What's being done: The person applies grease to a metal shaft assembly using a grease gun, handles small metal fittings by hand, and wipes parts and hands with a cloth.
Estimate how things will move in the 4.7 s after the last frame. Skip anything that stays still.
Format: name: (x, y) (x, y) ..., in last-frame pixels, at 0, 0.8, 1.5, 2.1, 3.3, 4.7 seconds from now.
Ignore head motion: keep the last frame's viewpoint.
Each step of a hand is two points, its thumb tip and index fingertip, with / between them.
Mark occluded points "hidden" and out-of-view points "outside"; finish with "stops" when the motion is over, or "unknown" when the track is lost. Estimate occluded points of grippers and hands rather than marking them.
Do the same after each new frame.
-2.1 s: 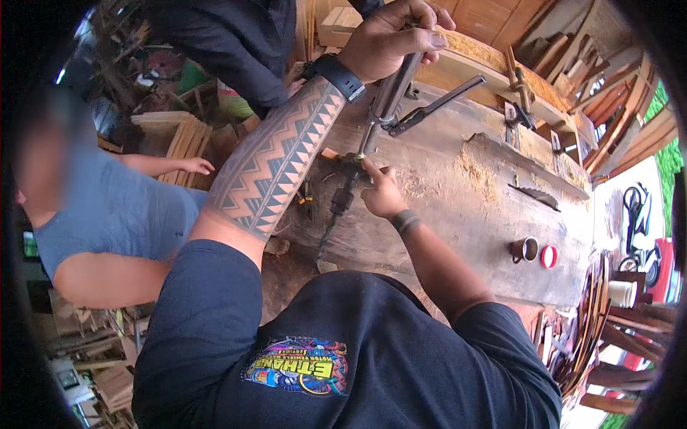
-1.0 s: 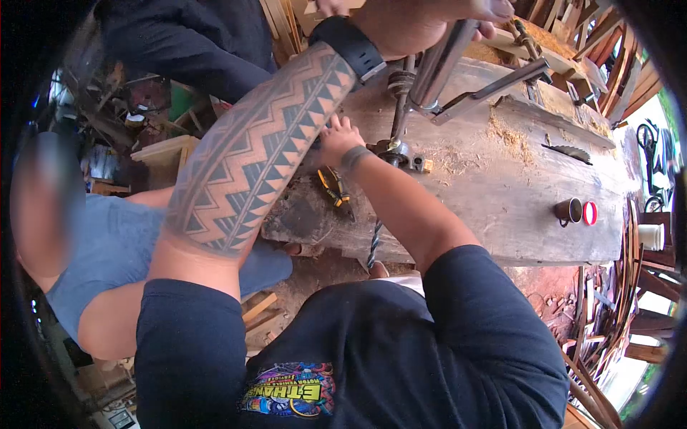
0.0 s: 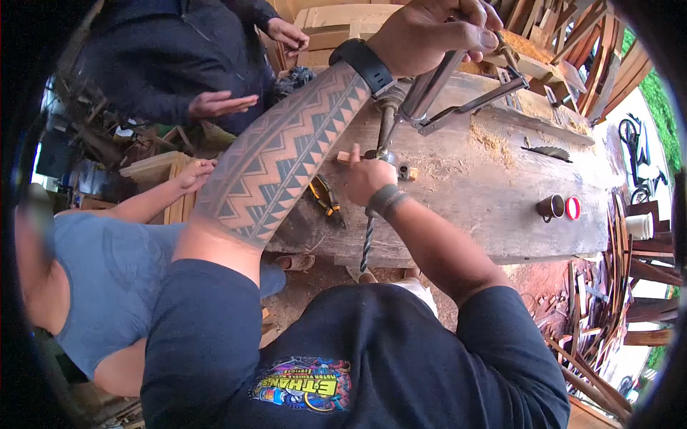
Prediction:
chrome lever grease gun with yellow label: (432, 82) (433, 77) (455, 69) (443, 76) (418, 70) (439, 50)
left hand: (486, 38)/(479, 28) (481, 23)/(478, 21) (474, 4)/(467, 3) (471, 1)/(465, 1) (448, 12)/(440, 12) (430, 87)/(425, 69)
right hand: (357, 178)/(359, 147) (402, 168)/(400, 151) (405, 166)/(387, 147) (366, 209)/(374, 162) (321, 152)/(320, 124) (421, 3)/outside

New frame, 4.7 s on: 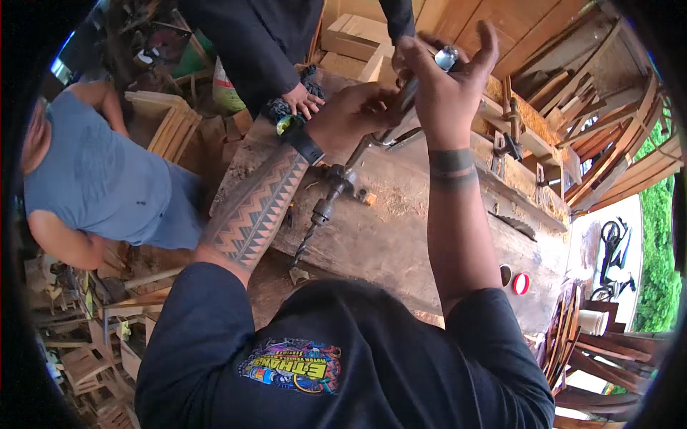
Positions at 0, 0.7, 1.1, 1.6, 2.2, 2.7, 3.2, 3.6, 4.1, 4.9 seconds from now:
chrome lever grease gun with yellow label: (413, 90) (401, 104) (382, 100) (375, 103) (411, 99) (411, 90) (411, 91) (408, 89) (414, 90) (397, 79)
left hand: (396, 122)/(400, 105) (346, 172)/(343, 166) (348, 171)/(348, 164) (347, 171)/(347, 165) (349, 173)/(347, 168) (345, 169)/(346, 160) (352, 168)/(344, 161) (349, 169)/(345, 160) stops
right hand: (403, 42)/(464, 26) (392, 47)/(410, 37) (354, 58)/(353, 34) (323, 96)/(323, 62) (383, 83)/(397, 69) (420, 91)/(371, 67) (418, 91)/(366, 68) (425, 90)/(372, 63) (435, 122)/(377, 91) (416, 101)/(370, 95)

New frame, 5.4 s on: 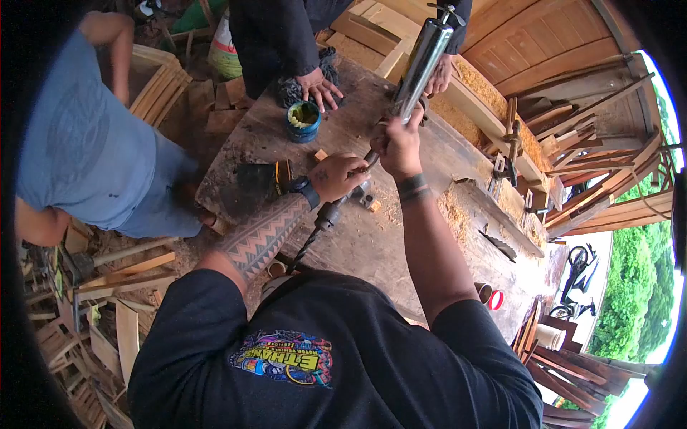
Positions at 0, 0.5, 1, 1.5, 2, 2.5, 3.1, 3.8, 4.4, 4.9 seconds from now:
chrome lever grease gun with yellow label: (418, 75) (443, 121) (467, 126) (415, 75) (396, 99) (451, 135) (449, 109) (386, 87) (450, 125) (439, 97)
right hand: (391, 112)/(399, 103) (400, 154)/(390, 124) (477, 146)/(428, 130) (439, 129)/(405, 110) (365, 147)/(375, 106) (425, 160)/(413, 129) (463, 149)/(423, 126) (356, 130)/(366, 105) (465, 147)/(406, 117) (420, 126)/(418, 116)

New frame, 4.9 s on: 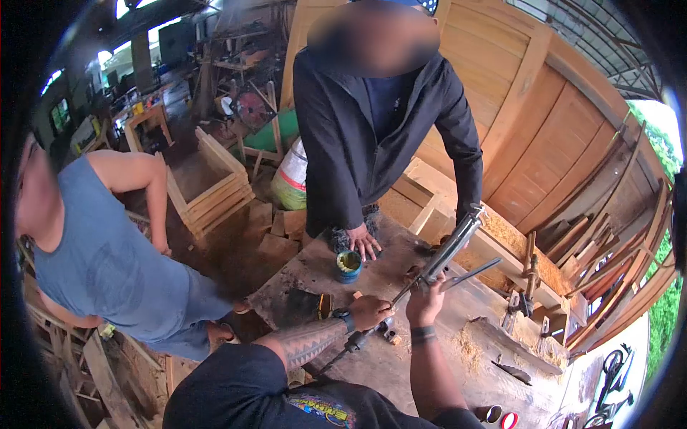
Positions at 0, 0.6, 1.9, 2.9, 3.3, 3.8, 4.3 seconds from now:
chrome lever grease gun with yellow label: (448, 252) (431, 242) (444, 264) (426, 268) (465, 283) (462, 341) (399, 374)
right hand: (431, 275)/(431, 268) (406, 266)/(416, 253) (448, 286)/(428, 267) (398, 301)/(400, 274) (432, 297)/(428, 275) (460, 366)/(459, 365) (420, 389)/(419, 391)

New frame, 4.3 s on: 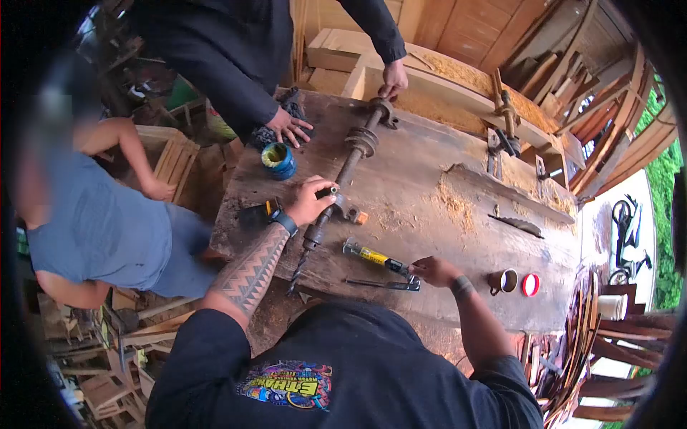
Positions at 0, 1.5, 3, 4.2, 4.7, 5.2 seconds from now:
small metal coupler sleeve: (334, 192) hidden hidden (323, 200) (332, 226) (360, 241)
small threaded metal fitting: hidden hidden hidden (380, 224) (369, 242) (383, 262)
left hand: (332, 198)/(335, 188) (333, 197)/(329, 190) (332, 197)/(331, 191) (326, 206)/(327, 194) (336, 234)/(342, 219) (357, 245)/(367, 226)
right hand: (409, 270)/(413, 271) (322, 190)/(328, 185) (324, 192)/(320, 185) (378, 232)/(386, 224) (369, 252)/(365, 233) (386, 273)/(375, 250)

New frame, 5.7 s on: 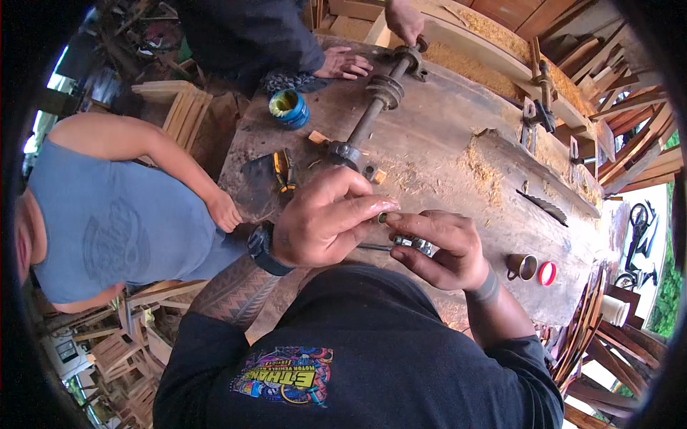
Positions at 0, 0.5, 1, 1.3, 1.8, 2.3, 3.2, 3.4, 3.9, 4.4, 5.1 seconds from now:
small metal coupler sleeve: (382, 218) (385, 215) (388, 212) (399, 226) (408, 227) (413, 230) (406, 236) (408, 236) (412, 245) (415, 250) (413, 268)
small threaded metal fitting: (400, 240) (418, 232) (435, 224) (436, 224) (427, 233) (432, 232) (427, 239) (428, 237) (429, 244) (430, 251) (431, 268)
left hand: (367, 221)/(391, 201) (382, 222)/(399, 201) (387, 231)/(398, 200) (386, 241)/(383, 218) (390, 234)/(393, 220) (396, 234)/(402, 224) (392, 247)/(394, 231) (392, 246)/(394, 231) (391, 251)/(400, 241) (396, 257)/(401, 246) (399, 275)/(404, 263)
right hand: (402, 252)/(392, 220) (411, 248)/(403, 214) (432, 239)/(433, 218) (427, 240)/(435, 220) (417, 246)/(437, 229) (423, 246)/(441, 228) (417, 254)/(433, 237) (414, 253)/(434, 231) (414, 250)/(426, 241) (418, 270)/(429, 260) (417, 292)/(431, 263)

